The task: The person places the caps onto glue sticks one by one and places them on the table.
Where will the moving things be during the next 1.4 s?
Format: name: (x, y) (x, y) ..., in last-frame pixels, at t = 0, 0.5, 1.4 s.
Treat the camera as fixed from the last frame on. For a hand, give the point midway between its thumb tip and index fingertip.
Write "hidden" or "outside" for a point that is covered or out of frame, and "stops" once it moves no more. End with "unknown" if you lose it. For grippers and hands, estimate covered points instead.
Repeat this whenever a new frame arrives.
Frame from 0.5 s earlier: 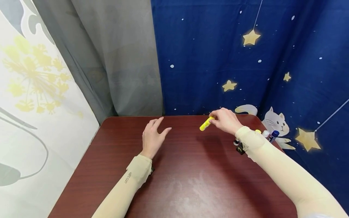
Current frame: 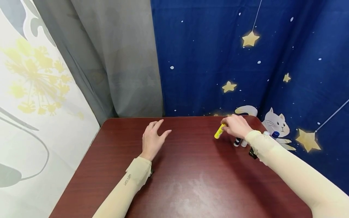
yellow glue stick: (220, 131) (226, 135) (230, 138)
right hand: (219, 127) (224, 131) (228, 134)

